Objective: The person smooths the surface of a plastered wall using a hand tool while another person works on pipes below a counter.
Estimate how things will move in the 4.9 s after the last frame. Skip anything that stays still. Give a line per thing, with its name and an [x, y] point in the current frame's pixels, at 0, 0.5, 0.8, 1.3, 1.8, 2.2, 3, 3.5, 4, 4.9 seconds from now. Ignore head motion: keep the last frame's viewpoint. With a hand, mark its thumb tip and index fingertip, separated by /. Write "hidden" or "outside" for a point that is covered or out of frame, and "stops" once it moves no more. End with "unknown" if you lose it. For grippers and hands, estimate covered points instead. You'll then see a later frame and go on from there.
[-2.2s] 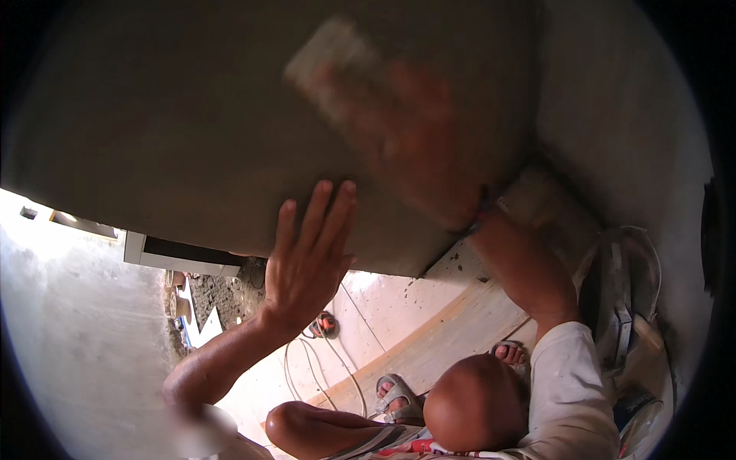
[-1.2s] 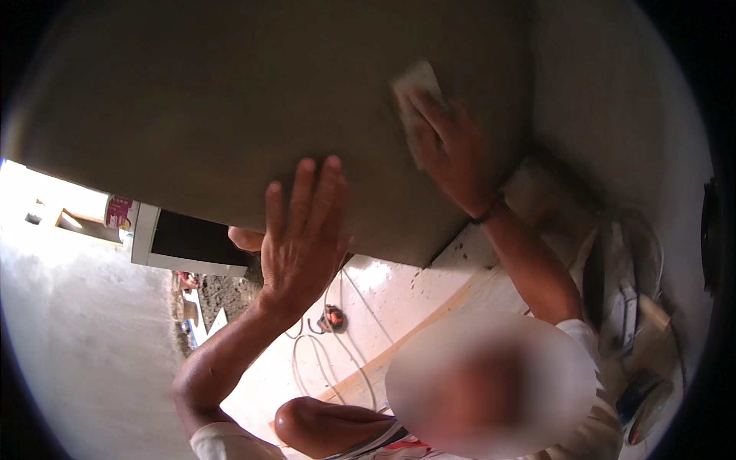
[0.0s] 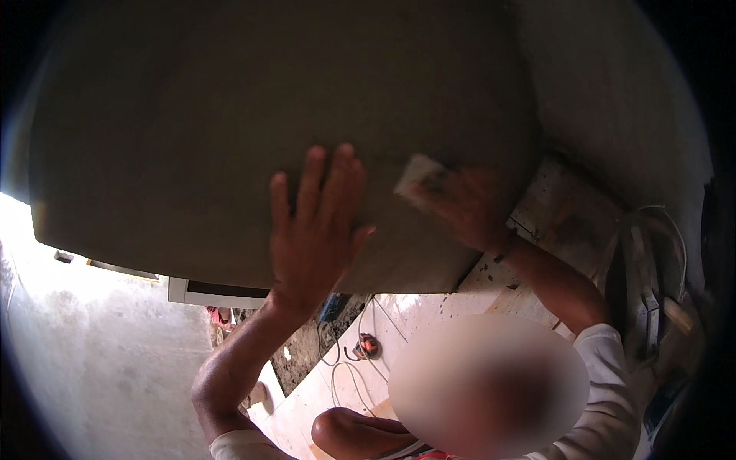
small rectangular plastering float: [425, 186] [372, 194] [403, 32] [368, 79] [410, 118] [329, 59] [379, 32] [404, 39] [310, 144] [374, 203]
left hand: [372, 228]/[348, 164] [320, 229]/[268, 169] [317, 234]/[262, 172] [325, 228]/[288, 166] [375, 230]/[369, 167] [366, 242]/[366, 181] [351, 243]/[336, 178] [314, 250]/[268, 192] [287, 268]/[195, 279] [297, 248]/[210, 253]
right hand: [431, 206]/[410, 186] [388, 193]/[370, 164] [385, 36]/[378, 4] [388, 117]/[376, 77] [428, 141]/[412, 113] [381, 72]/[351, 40] [381, 49]/[369, 24] [406, 63]/[384, 27] [335, 154]/[299, 133] [386, 210]/[368, 183]

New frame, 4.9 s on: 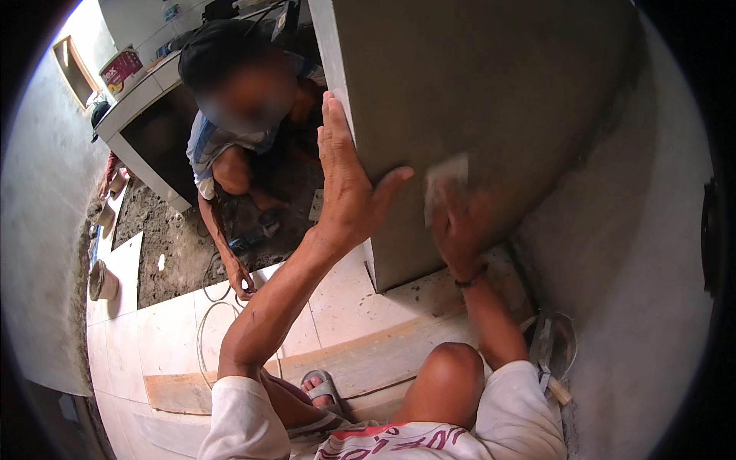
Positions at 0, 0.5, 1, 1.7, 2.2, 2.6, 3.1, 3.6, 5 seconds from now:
small rectangular plastering float: [445, 190] [461, 218] [464, 219] [492, 159] [484, 160] [472, 183] [457, 175] [470, 150] [481, 181]
left hand: [403, 174]/[328, 103] [404, 172]/[337, 100] [389, 173]/[333, 111] [390, 172]/[329, 109] [383, 190]/[330, 102] [377, 204]/[346, 103] [369, 188]/[344, 105] [372, 186]/[346, 102] [350, 240]/[394, 200]
right hand: [447, 200]/[455, 175] [455, 225]/[463, 203] [450, 225]/[458, 204] [476, 173]/[489, 146] [462, 174]/[480, 145] [462, 191]/[474, 165] [451, 188]/[459, 163] [463, 164]/[473, 138] [467, 205]/[476, 184]

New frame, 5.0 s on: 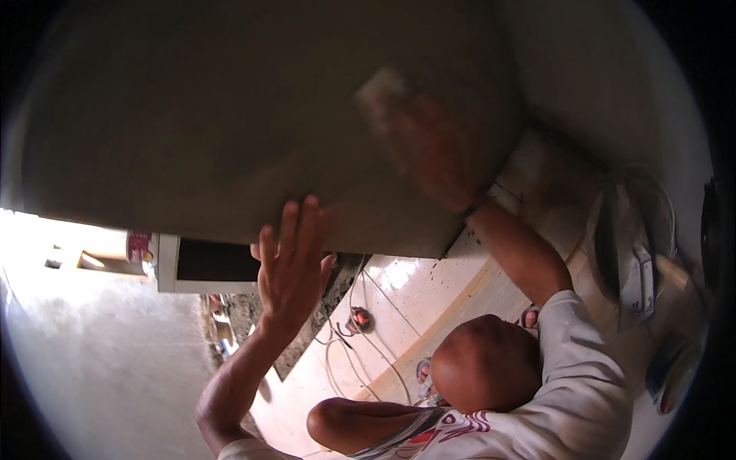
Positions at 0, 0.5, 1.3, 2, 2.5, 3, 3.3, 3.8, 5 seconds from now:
small rectangular plastering float: [391, 113] [377, 157] [452, 136] [494, 117] [498, 108] [498, 111] [451, 26] [464, 18] [470, 57]
left hand: [330, 260]/[321, 212] [339, 217]/[322, 160] [366, 154]/[343, 96] [366, 152]/[351, 87] [372, 155]/[351, 92] [374, 151]/[357, 92] [378, 136]/[362, 77] [368, 155]/[349, 92] [194, 228]/[166, 239]
right hand: [401, 146]/[389, 119] [400, 158]/[389, 134] [447, 142]/[445, 117] [489, 114]/[489, 102] [494, 105]/[495, 91] [493, 106]/[497, 88] [460, 58]/[458, 30] [468, 41]/[465, 13] [471, 56]/[466, 27]

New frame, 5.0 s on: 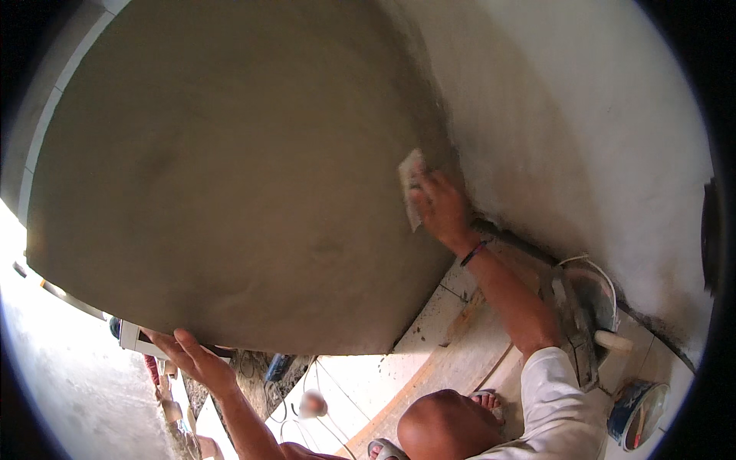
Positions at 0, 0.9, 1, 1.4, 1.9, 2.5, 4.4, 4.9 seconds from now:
small rectangular plastering float: [414, 189] [406, 115] [395, 143] [381, 146] [378, 98] [415, 127] [252, 104] [210, 111]
left hand: [175, 331]/[146, 326] [194, 317]/[151, 315] [194, 322]/[150, 317] [199, 327]/[151, 316] [200, 327]/[150, 317] [235, 330]/[121, 302] [188, 123]/[152, 67] [147, 152]/[101, 98]
right hand: [415, 187]/[414, 159] [406, 108]/[404, 81] [399, 125]/[398, 99] [377, 140]/[377, 109] [380, 97]/[378, 67] [411, 124]/[414, 99] [264, 115]/[237, 87] [229, 124]/[198, 92]

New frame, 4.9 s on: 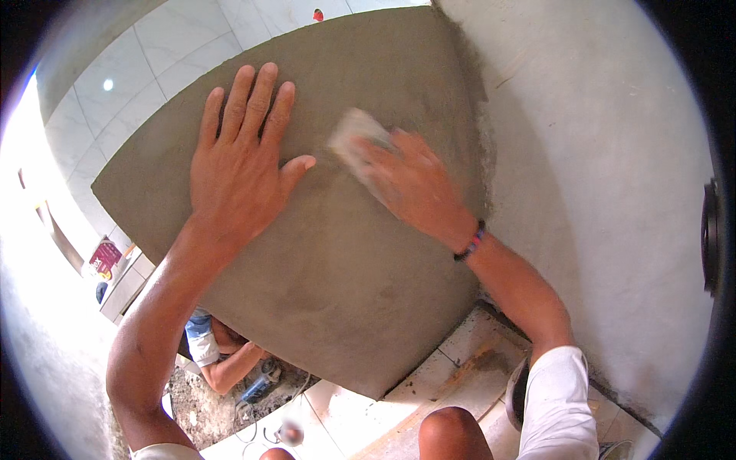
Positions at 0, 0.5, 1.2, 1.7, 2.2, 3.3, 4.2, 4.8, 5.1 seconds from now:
small rectangular plastering float: [366, 153] [375, 153] [439, 82] [475, 197] [452, 55] [470, 157] [465, 174] [471, 267] [462, 208]
right hand: [375, 169]/[363, 134] [380, 161]/[370, 132] [442, 78]/[446, 49] [477, 199]/[483, 182] [449, 41]/[456, 35] [475, 157]/[477, 137] [471, 178]/[475, 156] [471, 265]/[477, 248] [463, 215]/[467, 195]

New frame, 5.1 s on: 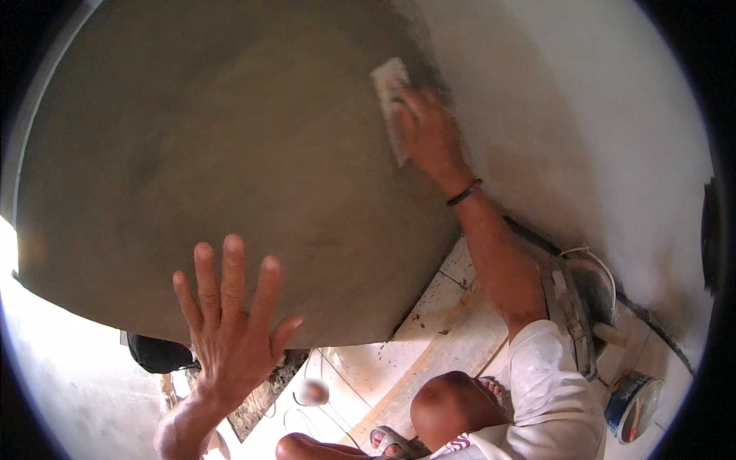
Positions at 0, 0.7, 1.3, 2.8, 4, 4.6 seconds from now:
small rectangular plastering float: [396, 108] [393, 132] [225, 236] [135, 155] [184, 145] [172, 203]
left hand: [300, 322]/[271, 257] [256, 316]/[200, 271] [188, 315]/[130, 320] [191, 291]/[133, 286] [173, 280]/[126, 280] [171, 301]/[127, 282]
right hand: [398, 116]/[398, 91] [398, 127]/[396, 102] [246, 256]/[215, 236] [133, 180]/[129, 129] [218, 158]/[168, 141] [189, 227]/[160, 176]

